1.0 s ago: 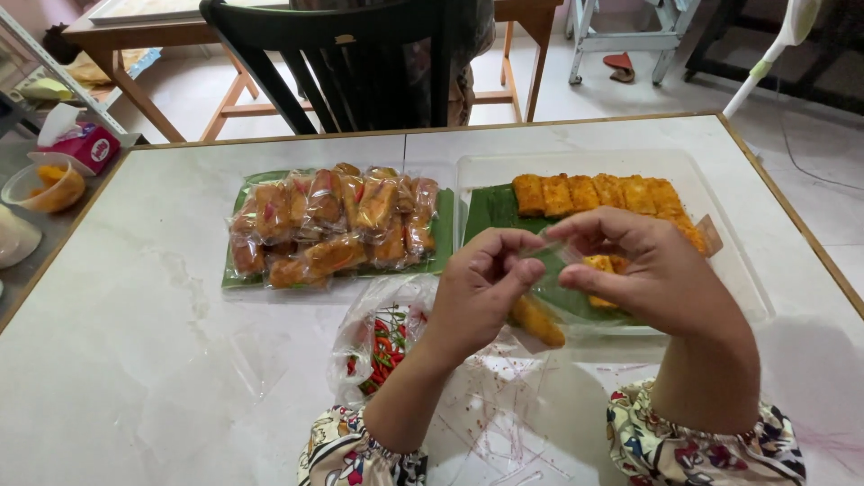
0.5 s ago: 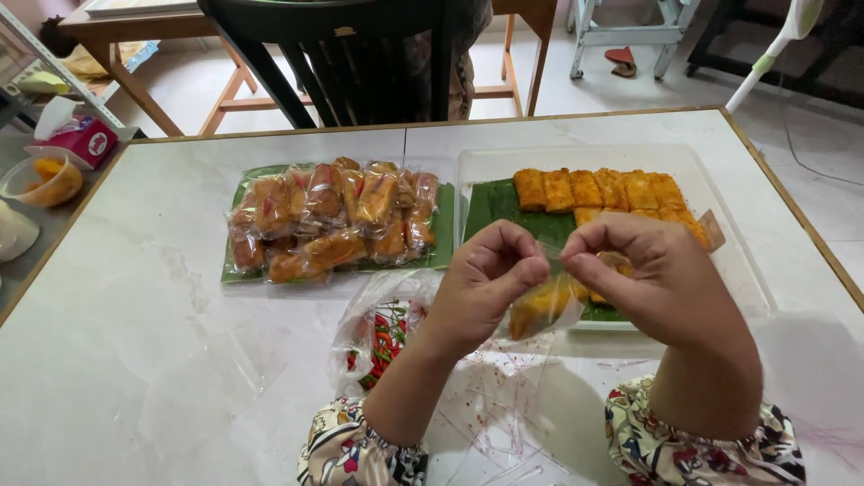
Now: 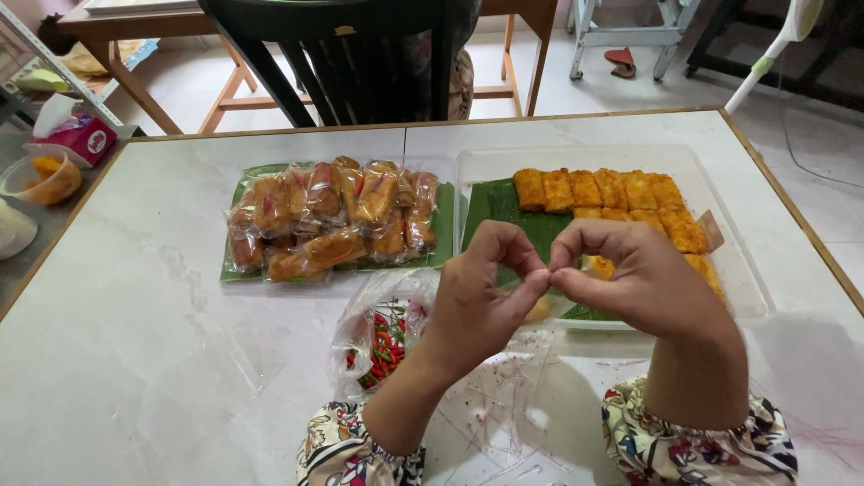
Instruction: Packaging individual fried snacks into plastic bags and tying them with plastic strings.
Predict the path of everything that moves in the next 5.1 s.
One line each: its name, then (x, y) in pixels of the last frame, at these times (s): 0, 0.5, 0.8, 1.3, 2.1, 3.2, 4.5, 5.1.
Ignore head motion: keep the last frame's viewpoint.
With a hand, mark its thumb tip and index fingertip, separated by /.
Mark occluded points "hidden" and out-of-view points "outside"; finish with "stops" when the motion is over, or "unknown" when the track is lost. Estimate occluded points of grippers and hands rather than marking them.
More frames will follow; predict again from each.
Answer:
fried snack in clear plastic bag: (539, 305) (536, 325) (517, 324) (518, 326) (517, 320) (453, 267) (518, 207) (516, 223)
left hand: (549, 276)/(527, 259) (557, 295)/(529, 255) (539, 289)/(506, 249) (536, 286)/(511, 254) (529, 285)/(511, 255) (405, 199)/(367, 182) (491, 229)/(475, 242) (458, 207)/(458, 232)
right hand: (552, 278)/(556, 279) (565, 292)/(593, 293) (570, 261)/(553, 269) (543, 282)/(559, 295) (541, 277)/(548, 292) (485, 249)/(478, 247) (567, 183)/(579, 212) (572, 185)/(587, 203)

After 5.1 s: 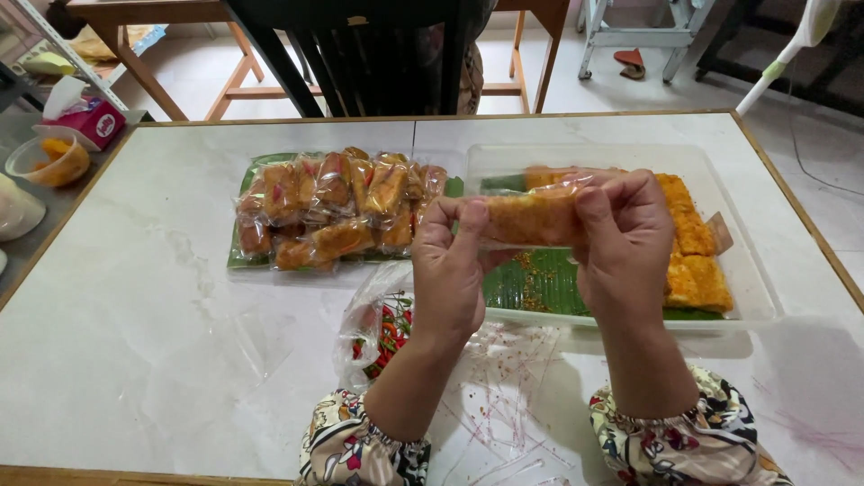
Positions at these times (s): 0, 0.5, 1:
left hand: (473, 200)/(471, 225) (487, 215)/(462, 237) (467, 209)/(470, 180)
right hand: (589, 181)/(603, 200) (592, 192)/(618, 206) (552, 233)/(551, 201)

